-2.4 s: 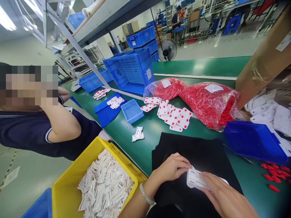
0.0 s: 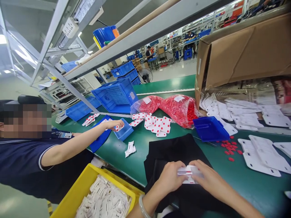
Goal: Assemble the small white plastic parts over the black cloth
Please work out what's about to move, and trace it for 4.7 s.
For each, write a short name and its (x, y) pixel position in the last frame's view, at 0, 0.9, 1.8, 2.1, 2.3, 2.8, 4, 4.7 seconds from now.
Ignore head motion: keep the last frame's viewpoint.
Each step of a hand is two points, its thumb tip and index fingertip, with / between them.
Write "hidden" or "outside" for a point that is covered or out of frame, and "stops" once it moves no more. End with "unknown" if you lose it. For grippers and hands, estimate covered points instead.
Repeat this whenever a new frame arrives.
white plastic plate with red inserts: (190, 174) (182, 153) (186, 156) (184, 159) (183, 160) (183, 160) (183, 160) (189, 156)
left hand: (189, 179)/(186, 169) (178, 158)/(179, 156) (185, 158)/(182, 147) (181, 162)/(184, 158) (180, 164)/(183, 158) (180, 163)/(180, 160) (180, 162)/(181, 162) (188, 160)/(189, 157)
right hand: (194, 174)/(189, 170) (196, 162)/(192, 151) (196, 162)/(190, 154) (192, 164)/(185, 157) (193, 165)/(183, 158) (194, 165)/(183, 158) (194, 165)/(182, 158) (197, 160)/(190, 152)

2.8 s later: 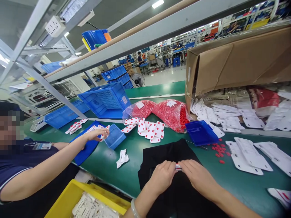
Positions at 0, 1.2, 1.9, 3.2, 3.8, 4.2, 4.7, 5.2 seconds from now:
white plastic plate with red inserts: (178, 167) (178, 167) (185, 162) (180, 165) stops
left hand: (176, 171)/(176, 167) (176, 169)/(176, 169) (183, 166)/(185, 163) (185, 167)/(185, 166) stops
right hand: (190, 171)/(178, 164) (190, 171)/(177, 165) (192, 166)/(185, 157) (191, 168)/(185, 162) stops

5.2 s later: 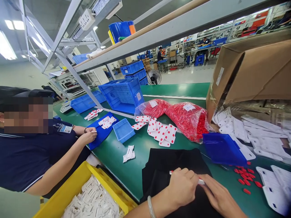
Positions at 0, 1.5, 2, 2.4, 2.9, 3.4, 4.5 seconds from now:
white plastic plate with red inserts: (188, 178) hidden hidden hidden (188, 166) (192, 169) (186, 175)

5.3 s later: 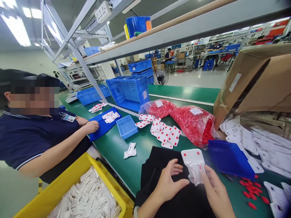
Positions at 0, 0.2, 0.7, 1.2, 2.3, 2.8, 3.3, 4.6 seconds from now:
white plastic plate with red inserts: (194, 165) (188, 169) (185, 176) (186, 177) (186, 176) (185, 177) (182, 174) (181, 169)
left hand: (190, 183)/(180, 160) (188, 180)/(188, 172) (181, 180)/(183, 172) (183, 180)/(181, 178) (182, 180)/(181, 175) (182, 180)/(181, 175) (175, 178)/(176, 167) (173, 172)/(174, 169)
right hand: (199, 174)/(197, 166) (197, 177)/(196, 166) (191, 183)/(189, 172) (191, 184)/(190, 175) (192, 183)/(190, 176) (192, 183)/(190, 176) (188, 182)/(187, 168) (177, 172)/(175, 167)

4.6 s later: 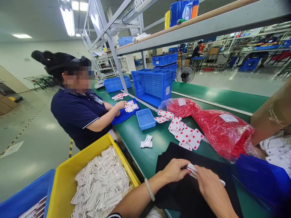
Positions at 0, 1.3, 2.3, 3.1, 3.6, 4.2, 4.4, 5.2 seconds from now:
white plastic plate with red inserts: (200, 173) (196, 172) (201, 184) (194, 180) (197, 172) (201, 172) (191, 165) (180, 165)
left hand: (190, 173)/(193, 171) (198, 178)/(194, 175) (200, 191)/(197, 177) (190, 180)/(191, 178) (192, 178)/(187, 155) (200, 181)/(202, 175) (190, 172)/(190, 167) (178, 158)/(184, 160)
right hand: (195, 175)/(193, 169) (205, 176)/(201, 167) (210, 188)/(204, 178) (200, 185)/(194, 177) (204, 179)/(200, 172) (204, 180)/(198, 178) (207, 174)/(205, 169) (185, 167)/(182, 168)

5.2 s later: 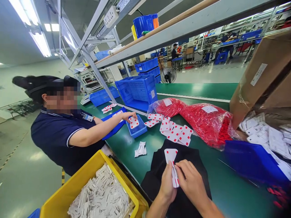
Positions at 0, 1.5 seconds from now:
white plastic plate with red inserts: (172, 167) (186, 174)
left hand: (169, 160)/(176, 160) (188, 189)/(185, 163)
right hand: (177, 168)/(175, 169) (221, 193)/(213, 177)

